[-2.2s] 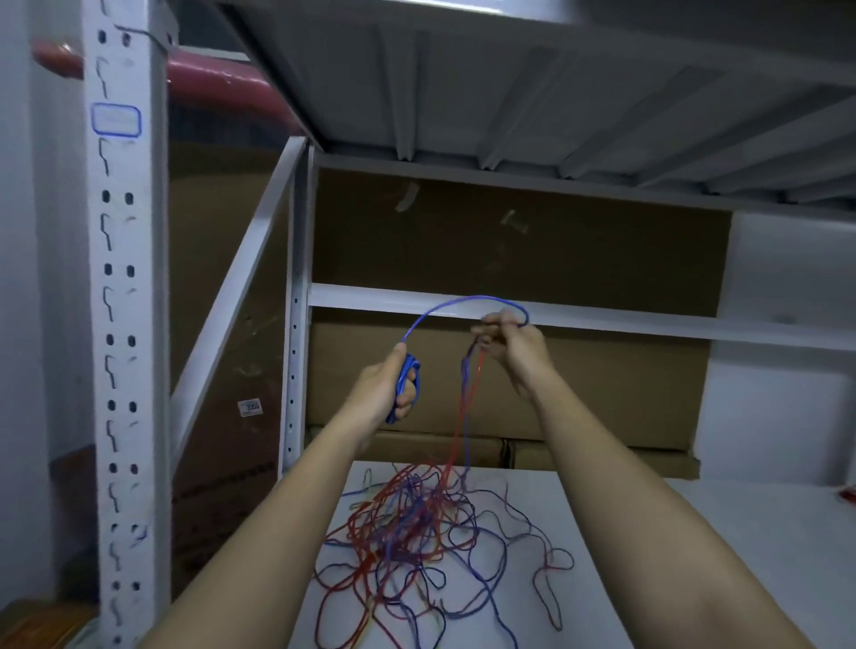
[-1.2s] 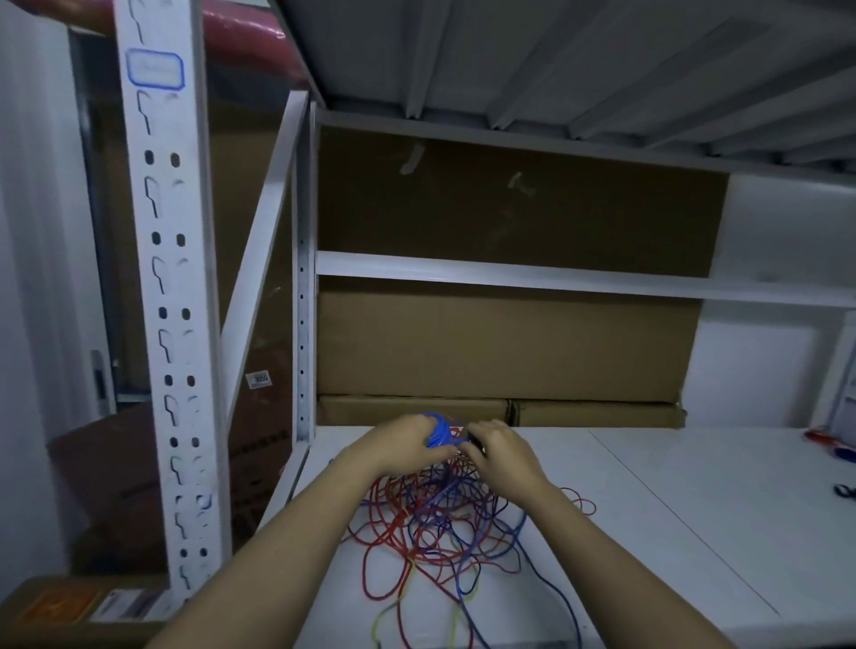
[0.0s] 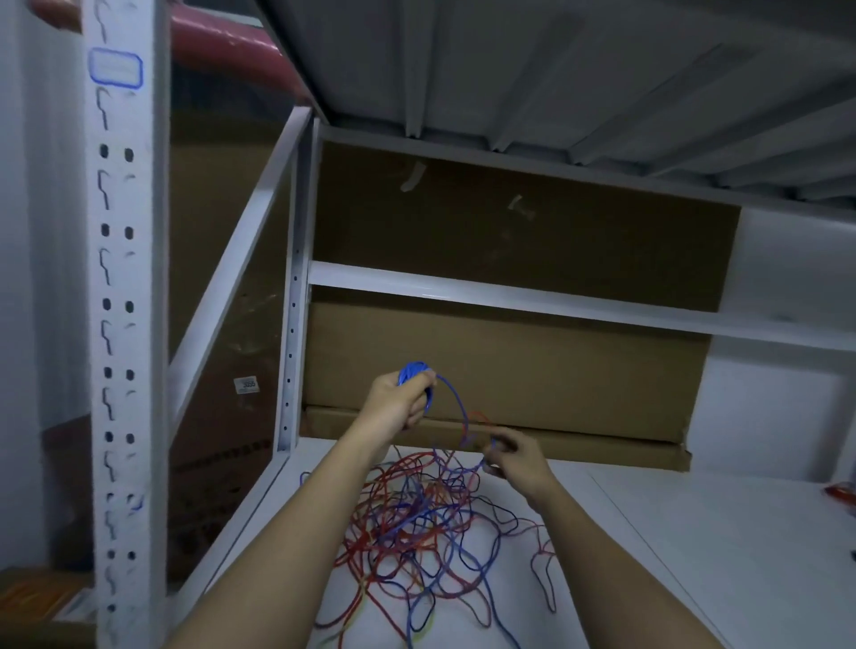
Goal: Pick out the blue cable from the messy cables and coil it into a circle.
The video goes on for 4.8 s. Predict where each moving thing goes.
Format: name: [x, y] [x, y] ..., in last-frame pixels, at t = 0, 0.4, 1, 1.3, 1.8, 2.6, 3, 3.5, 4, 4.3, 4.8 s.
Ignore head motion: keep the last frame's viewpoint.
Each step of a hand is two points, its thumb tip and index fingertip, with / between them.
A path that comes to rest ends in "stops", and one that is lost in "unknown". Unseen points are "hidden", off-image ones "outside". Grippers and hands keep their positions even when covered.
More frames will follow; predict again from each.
long blue cable: [417, 379] [443, 389] [435, 401] [455, 413] [400, 418] [437, 408] [461, 393] [576, 452] [541, 451] [514, 413] [494, 388]
left hand: [432, 375]/[432, 393] [462, 389]/[462, 407] [474, 399]/[450, 417] [483, 419]/[459, 432] [413, 429]/[405, 436] [465, 400]/[444, 427] [475, 368]/[482, 390] [596, 470]/[578, 465] [552, 476]/[541, 466] [546, 428]/[510, 425] [524, 381]/[514, 396]
right hand: [488, 451]/[478, 438] [473, 464]/[477, 459] [494, 401]/[493, 407] [490, 406]/[489, 411] [516, 395]/[513, 407] [521, 338]/[526, 339] [486, 430]/[492, 441] [593, 510]/[599, 521] [560, 472]/[572, 468] [553, 430]/[543, 440] [525, 363]/[519, 365]

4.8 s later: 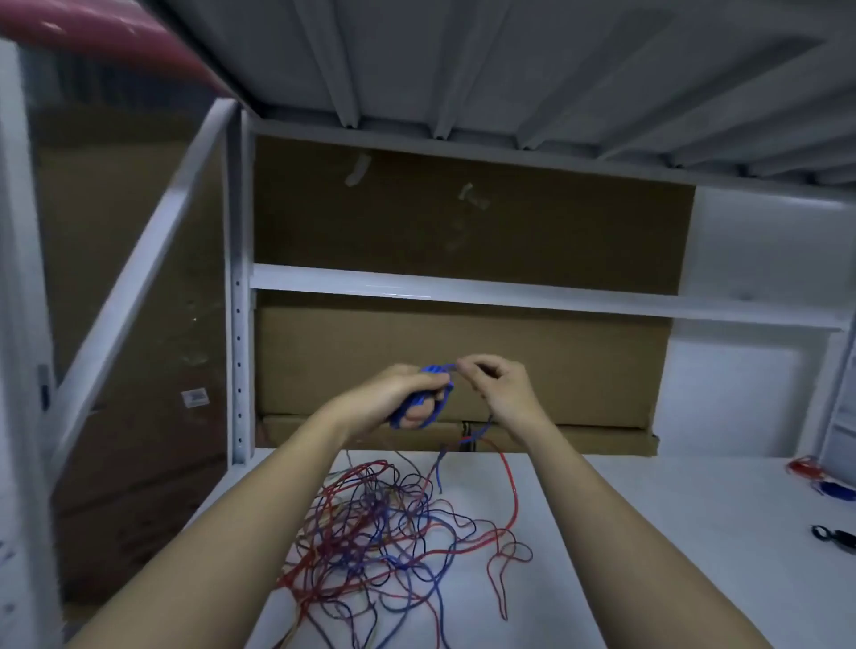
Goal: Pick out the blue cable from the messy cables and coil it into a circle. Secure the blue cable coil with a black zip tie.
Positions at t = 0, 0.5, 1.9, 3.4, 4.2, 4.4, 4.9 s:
long blue cable: [423, 393] [405, 369] [344, 426] outside outside outside outside
left hand: [451, 385]/[438, 402] [422, 351]/[435, 375] [368, 430]/[341, 447] outside outside outside outside
right hand: [458, 364]/[452, 366] [393, 447]/[386, 448] [427, 423]/[416, 409] outside outside outside outside

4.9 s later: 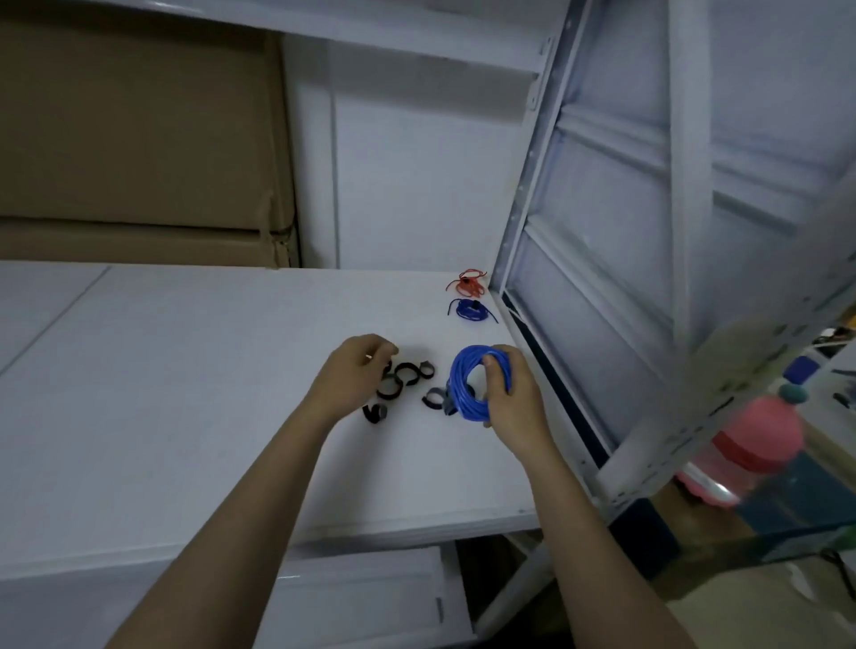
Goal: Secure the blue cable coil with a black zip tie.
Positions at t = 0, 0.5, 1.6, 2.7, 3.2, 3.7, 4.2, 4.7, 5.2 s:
long blue cable: [477, 383] [457, 365] [426, 331] [348, 334] [349, 335] [344, 339] [348, 340] [348, 351] [352, 337]
black cable tie strap: [389, 387] [389, 387] [366, 336] hidden hidden [323, 304] [328, 309] [318, 315] [332, 304]
left hand: [390, 341]/[400, 354] [363, 349]/[371, 341] [367, 331]/[360, 333] [335, 302]/[338, 306] [330, 309]/[345, 307] [317, 293]/[327, 296] [330, 300]/[339, 297] [310, 285]/[311, 290] [323, 298]/[331, 287]
right hand: [487, 357]/[479, 354] [468, 339]/[457, 338] [440, 307]/[428, 305] [347, 307]/[334, 304] [344, 310]/[330, 308] [341, 316]/[324, 307] [343, 319]/[327, 310] [341, 329]/[323, 320] [349, 314]/[334, 302]

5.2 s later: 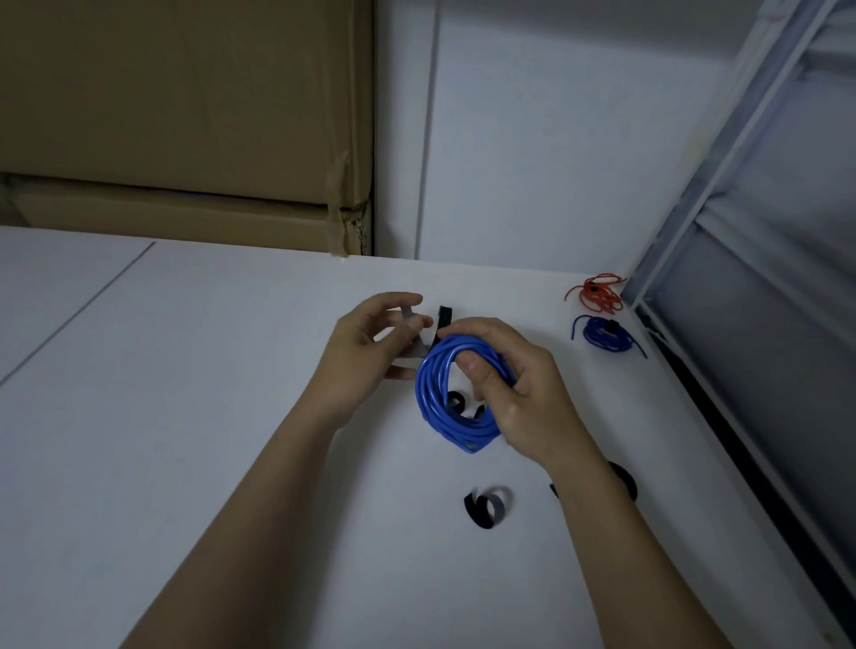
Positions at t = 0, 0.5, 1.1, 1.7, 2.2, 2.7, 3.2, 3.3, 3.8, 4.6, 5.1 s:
long blue cable: [463, 392] [452, 401] [451, 399] [465, 384] [460, 387] [449, 377] [445, 388] [449, 389] [453, 389] [445, 391] [444, 381]
black cable tie strap: [431, 332] [426, 331] [424, 331] [430, 311] [436, 328] [438, 341] [450, 334] [457, 330] [467, 329] [448, 335] [442, 335]
left hand: [415, 316]/[427, 300] [404, 323]/[413, 325] [418, 343]/[426, 310] [448, 361]/[434, 271] [439, 320]/[445, 295] [437, 343]/[442, 295] [443, 356]/[443, 304] [451, 360]/[455, 306] [453, 355]/[456, 301] [445, 348]/[445, 292] [433, 344]/[440, 291]
right hand: [459, 353]/[437, 333] [449, 361]/[428, 342] [449, 361]/[427, 344] [474, 338]/[445, 329] [466, 344]/[445, 331] [470, 347]/[457, 342] [456, 352]/[448, 348] [461, 346]/[458, 341] [470, 335]/[469, 324] [473, 339]/[462, 315] [485, 335]/[475, 321]

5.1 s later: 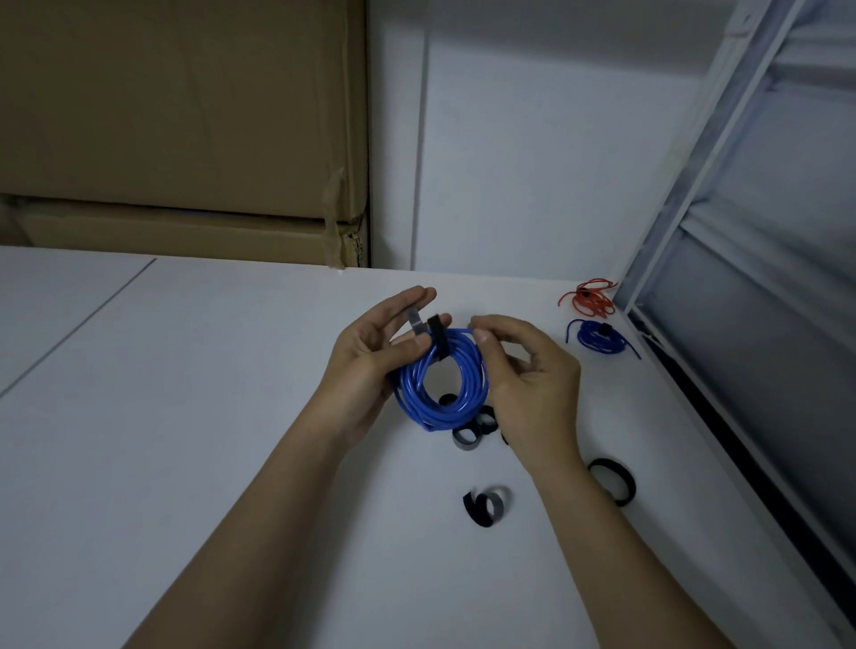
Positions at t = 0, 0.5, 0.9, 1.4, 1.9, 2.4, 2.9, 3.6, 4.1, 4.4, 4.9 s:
long blue cable: [440, 380] [434, 393] [438, 396] [427, 389] [425, 400] [433, 395] [441, 397] [441, 387] stops
black cable tie strap: [437, 336] [436, 340] [438, 340] [434, 344] [434, 353] [439, 346] [446, 343] [449, 351] [445, 346] [440, 343] [441, 340]
left hand: [429, 345]/[434, 293] [430, 349]/[433, 301] [434, 350]/[437, 297] [413, 325]/[421, 292] [419, 337]/[421, 286] [429, 330]/[428, 276] [436, 334]/[432, 277] [448, 353]/[455, 306] [440, 366]/[457, 326] [440, 370]/[460, 321] [439, 364]/[448, 315]
right hand: [479, 334]/[468, 320] [451, 350]/[451, 336] [447, 355]/[442, 324] [452, 358]/[440, 335] [435, 383]/[427, 353] [432, 377]/[436, 347] [438, 371]/[457, 341] [454, 358]/[458, 334] stops

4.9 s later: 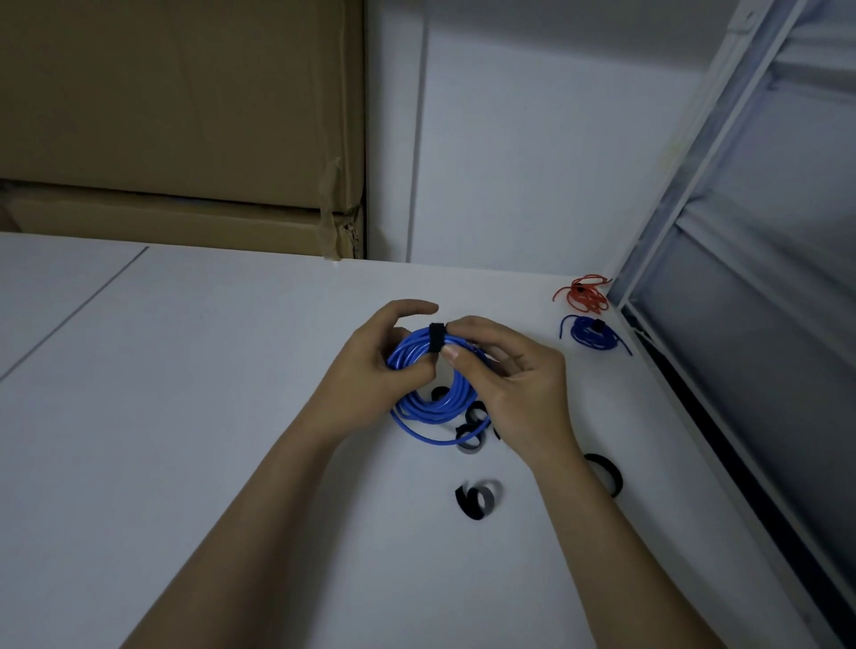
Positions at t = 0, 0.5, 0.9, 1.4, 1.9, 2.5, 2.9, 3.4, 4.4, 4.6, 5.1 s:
long blue cable: [436, 380] [437, 372] [474, 320] [501, 315] [515, 289] [523, 289] [530, 291] [530, 291] [521, 297] stops
black cable tie strap: [436, 337] [430, 331] [471, 283] [508, 300] [526, 279] [527, 278] [527, 279] [530, 283] [521, 281] stops
left hand: [434, 361]/[443, 313] [430, 347]/[437, 320] [478, 295]/[466, 283] [422, 311]/[411, 307] [415, 310]/[410, 305] [531, 298]/[498, 262] [557, 319]/[518, 292] [559, 308]/[516, 288] [528, 318]/[508, 271] [497, 312]/[496, 274] [486, 293]/[485, 289]
right hand: [448, 353]/[448, 330] [451, 341]/[443, 315] [483, 313]/[481, 274] [489, 310]/[510, 305] [492, 303]/[530, 275] [555, 267]/[546, 262] [551, 273]/[544, 279] [562, 282]/[557, 286] [537, 283]/[551, 292] [538, 284]/[548, 285] [544, 294]/[548, 291]

